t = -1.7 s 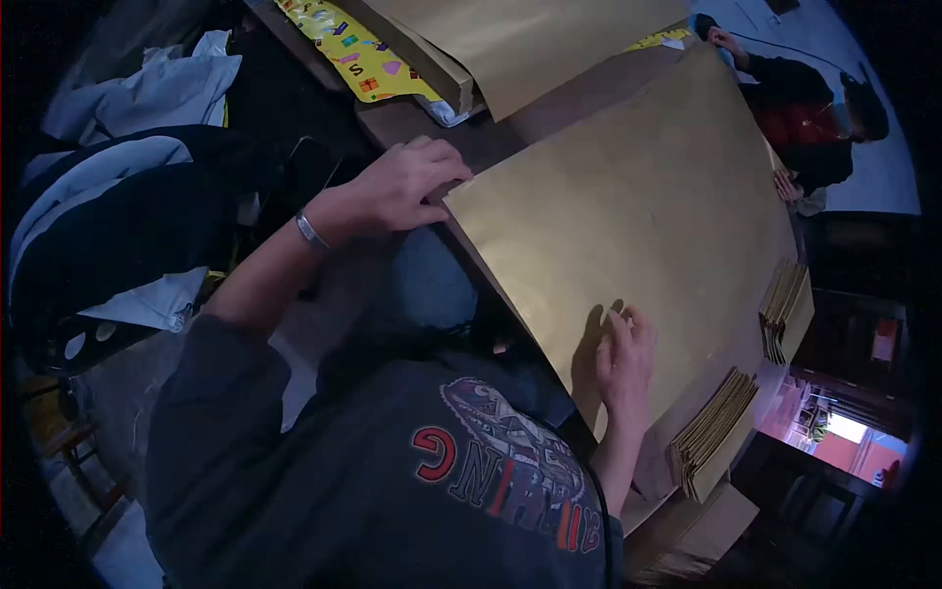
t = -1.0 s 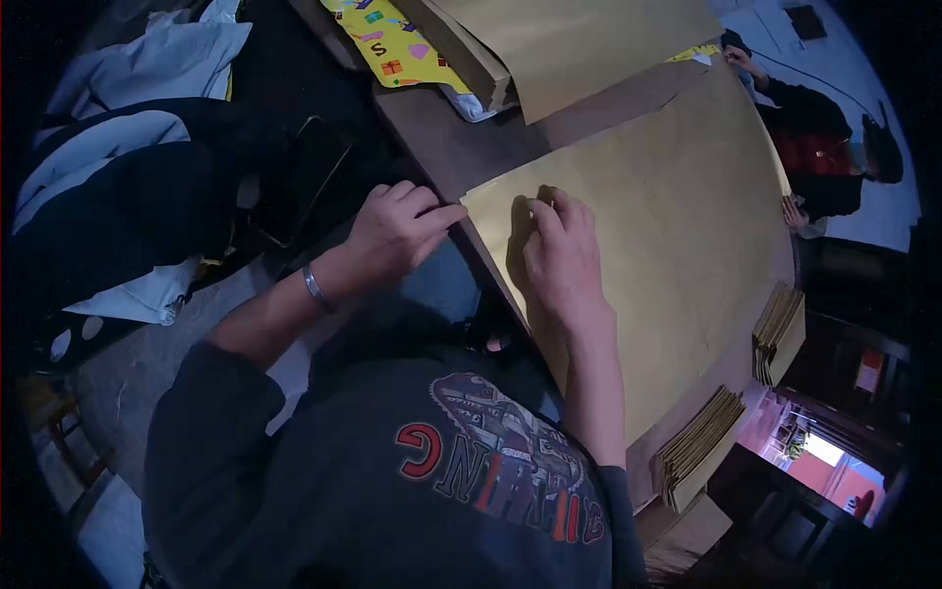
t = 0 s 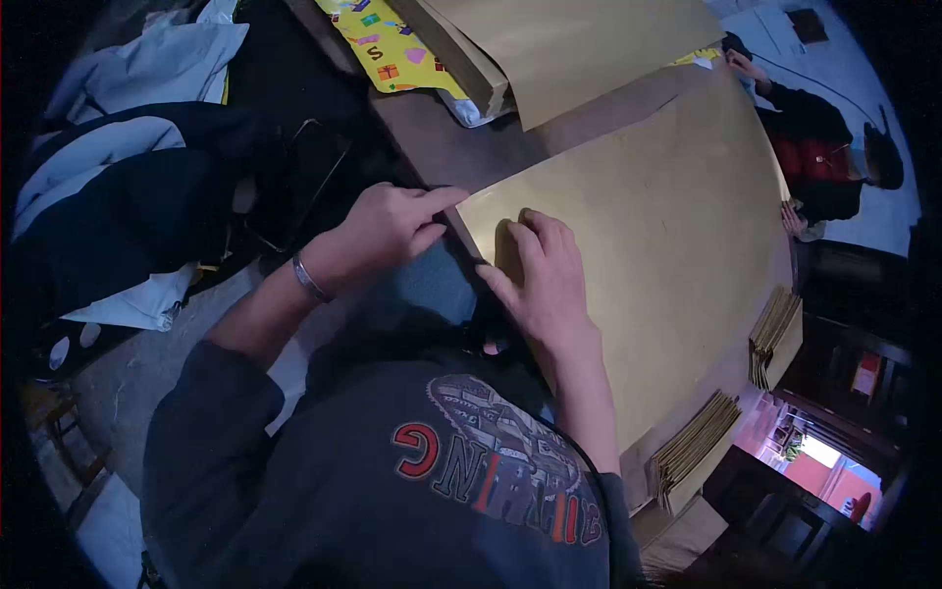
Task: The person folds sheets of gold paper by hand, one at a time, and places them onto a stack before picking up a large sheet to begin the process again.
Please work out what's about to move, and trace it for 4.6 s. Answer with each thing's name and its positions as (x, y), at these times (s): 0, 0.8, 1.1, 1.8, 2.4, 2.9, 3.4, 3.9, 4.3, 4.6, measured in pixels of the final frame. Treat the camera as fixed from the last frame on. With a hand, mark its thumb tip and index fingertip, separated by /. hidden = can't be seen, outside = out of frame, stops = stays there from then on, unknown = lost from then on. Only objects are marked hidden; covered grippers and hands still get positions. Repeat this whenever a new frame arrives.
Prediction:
large gold paper sheet: (656, 236) (655, 238) (655, 240) (653, 248) (653, 247) (652, 247) (653, 256) (666, 249) (664, 253) (660, 259)
left hand: (437, 228)/(462, 190) (437, 227)/(462, 199) (436, 228)/(461, 198) (438, 234)/(465, 193) (429, 234)/(455, 198) (446, 233)/(457, 196) (464, 216)/(469, 208) (497, 195)/(483, 198) (484, 191)/(468, 192) (490, 187)/(470, 190)
right hand: (495, 267)/(514, 226) (539, 212)/(544, 188) (519, 224)/(535, 190) (501, 232)/(512, 203) (497, 216)/(512, 192) (503, 222)/(519, 196) (502, 265)/(521, 236) (511, 257)/(517, 238) (518, 278)/(528, 257) (522, 284)/(532, 265)

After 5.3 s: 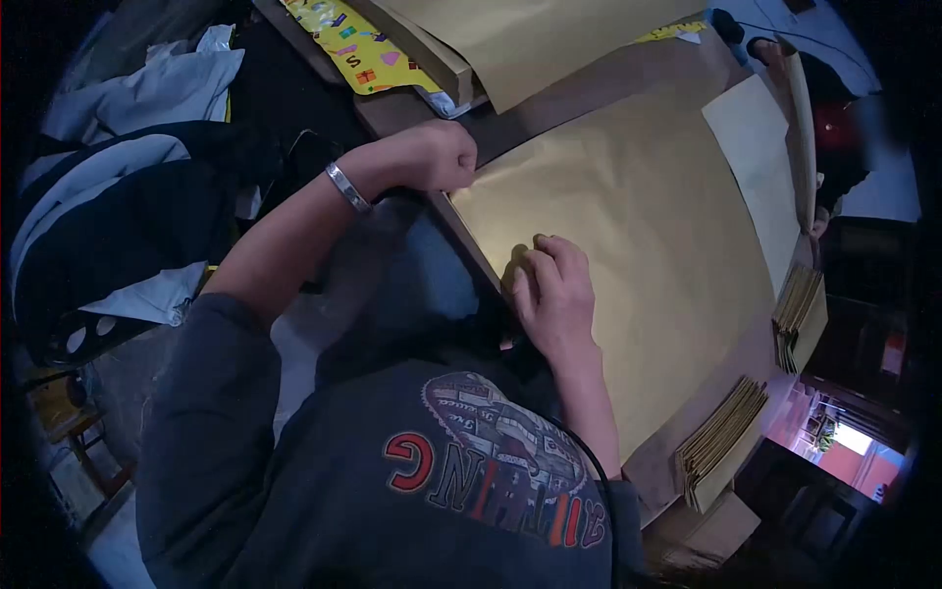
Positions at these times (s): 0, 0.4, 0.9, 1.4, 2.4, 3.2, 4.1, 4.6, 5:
large gold paper sheet: (655, 233) (648, 229) (640, 252) (692, 294) (719, 306) (670, 275) (665, 272) (670, 286) (674, 296)
left hand: (467, 182)/(452, 178) (464, 181)/(458, 173) (486, 225)/(500, 219) (532, 303)/(560, 284) (597, 415)/(627, 405) (558, 461)/(569, 457) (612, 160)/(597, 131) (616, 155)/(602, 137) (616, 152)/(599, 156)
right hand: (522, 275)/(529, 255) (545, 298)/(553, 278) (611, 346)/(621, 334) (684, 412)/(697, 406) (653, 474)/(664, 474) (699, 384)/(689, 388) (710, 381)/(698, 384) (709, 387)/(699, 393) (715, 394)/(699, 401)

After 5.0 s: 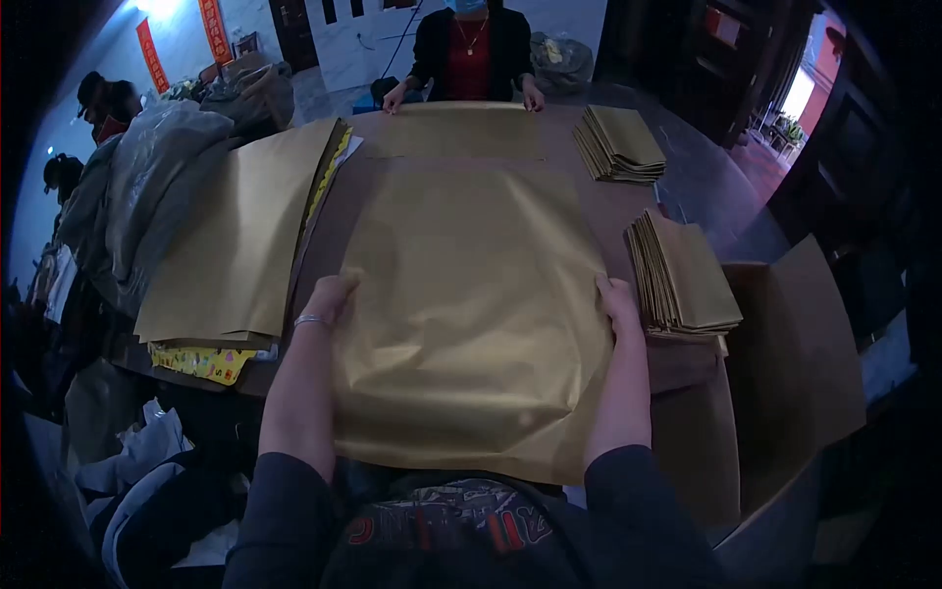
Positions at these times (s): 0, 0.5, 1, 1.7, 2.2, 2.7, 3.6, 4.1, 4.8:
large gold paper sheet: (471, 287) (451, 260) (427, 292) (462, 311) (455, 322) (453, 326) (457, 320) (479, 321) (486, 323)
left hand: (356, 277)/(351, 290) (246, 216)/(258, 211) (206, 234)/(216, 231) (347, 229)/(353, 234) (375, 227)/(368, 244) (370, 266)/(359, 268) (353, 277)/(338, 275) (362, 277)/(346, 263) (365, 284)/(354, 260)
right hand: (596, 276)/(596, 295) (675, 226)/(654, 239) (730, 264)/(712, 243) (631, 208)/(639, 227) (591, 229)/(603, 237) (607, 227)/(614, 226) (604, 260)/(615, 264) (592, 268)/(605, 264) (598, 274)/(608, 272)

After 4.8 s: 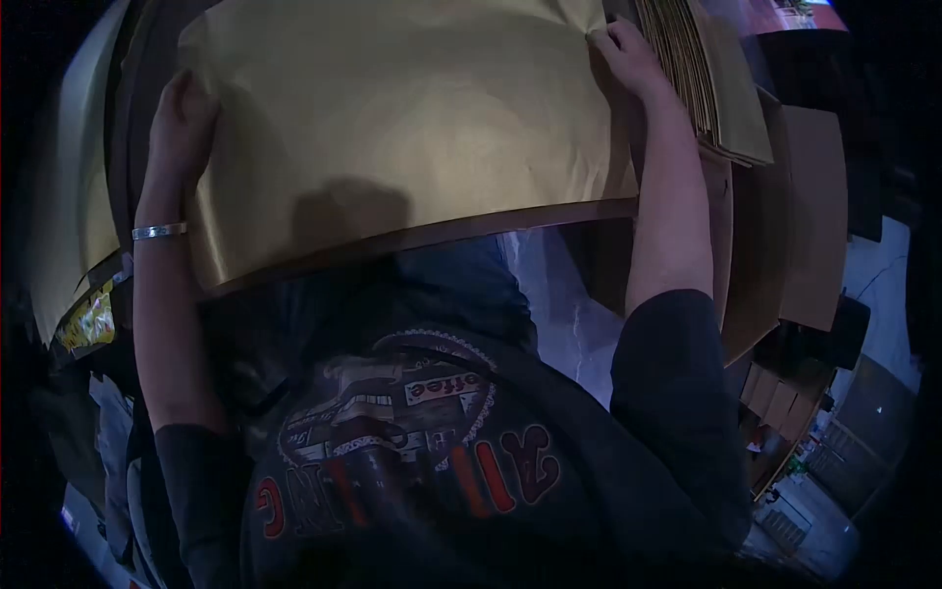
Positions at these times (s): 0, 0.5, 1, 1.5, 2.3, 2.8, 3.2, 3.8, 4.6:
large gold paper sheet: (405, 96) (392, 106) (367, 94) (359, 65) (368, 58) (377, 60) (381, 66) (387, 62) (392, 56)
left hand: (206, 97)/(187, 73) (208, 97)/(194, 77) (208, 104)/(200, 88) (209, 74)/(199, 44) (224, 48)/(226, 16) (319, 17)/outside (319, 19)/(314, 1) stops
right hand: (588, 31)/(602, 32) (587, 25)/(600, 25) outside outside outside outside outside outside outside

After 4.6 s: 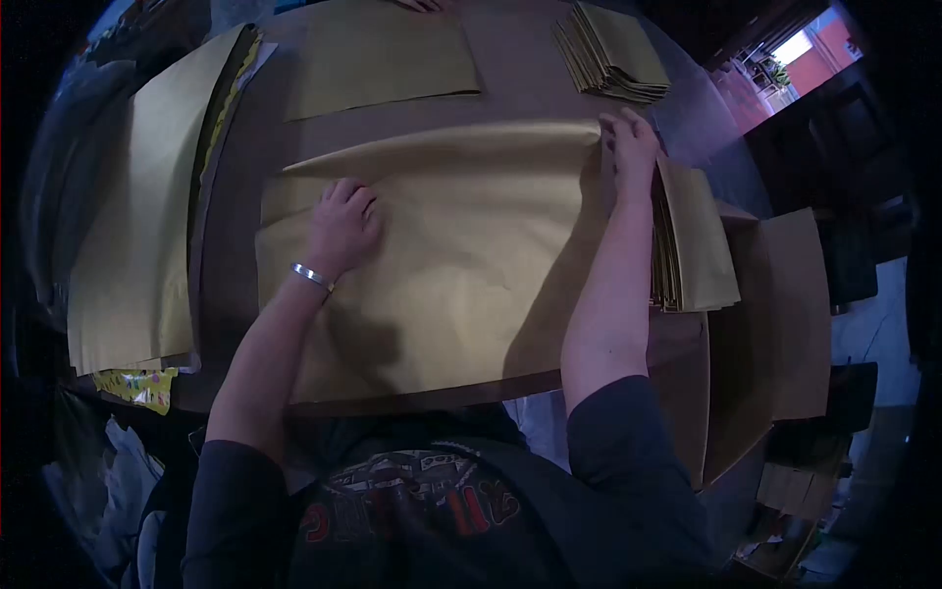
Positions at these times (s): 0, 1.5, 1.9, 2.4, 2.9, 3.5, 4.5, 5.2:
large gold paper sheet: (434, 258) (377, 235) (355, 253) (344, 224) (337, 213) (336, 191) (392, 234) (414, 246)
left hand: (374, 211)/(373, 196) (232, 198)/(235, 175) (146, 276)/(144, 233) (112, 235)/(115, 200) (150, 259)/(142, 225) (136, 241)/(131, 199) (235, 202)/(239, 195) (284, 193)/(272, 183)
right hand: (607, 115)/(612, 109) (580, 179)/(600, 167) (579, 192)/(582, 183) (668, 162)/(656, 160) (697, 185)/(693, 162) (698, 179)/(694, 160) (619, 134)/(622, 133) (575, 165)/(599, 157)

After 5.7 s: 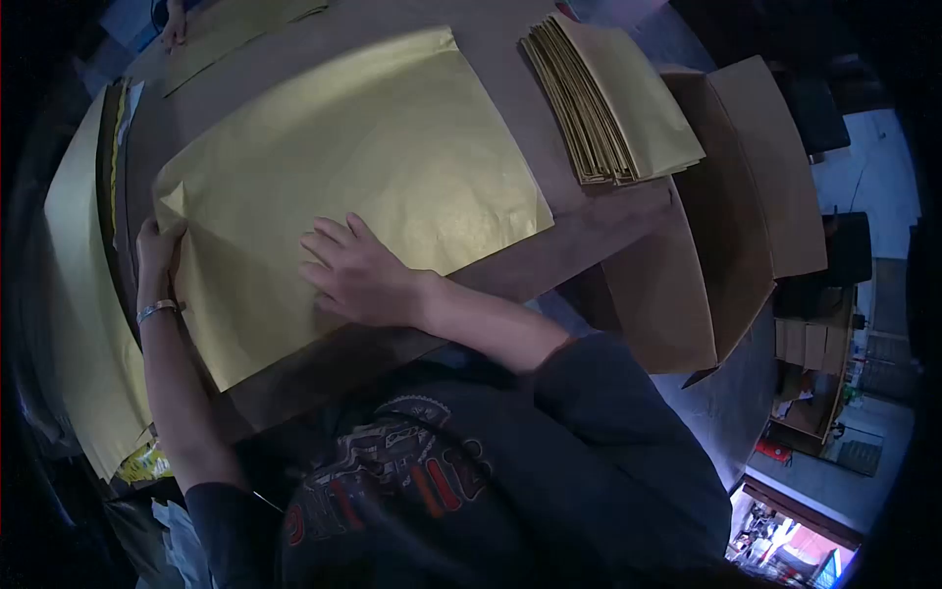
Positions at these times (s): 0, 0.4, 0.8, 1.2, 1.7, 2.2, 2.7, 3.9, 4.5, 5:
large gold paper sheet: (353, 184) (353, 178) (356, 183) (354, 189) (351, 185) (349, 186) (350, 189) (341, 196) (298, 204) (283, 211)
left hand: (179, 219)/(171, 216) (332, 315)/(329, 283) (356, 312)/(354, 286) (362, 314)/(355, 283) (367, 311)/(360, 275) (363, 308)/(356, 276) (363, 308)/(356, 278) (359, 302)/(354, 278) (362, 302)/(353, 271) (299, 325)/(272, 286)
right hand: (324, 302)/(306, 268) (344, 279)/(337, 250) (562, 197)/(568, 204) (548, 208)/(552, 210) (545, 192)/(548, 193) (543, 190)/(550, 191) (545, 193)/(553, 194) (440, 205)/(456, 161) (444, 200)/(466, 157) (412, 199)/(429, 153)

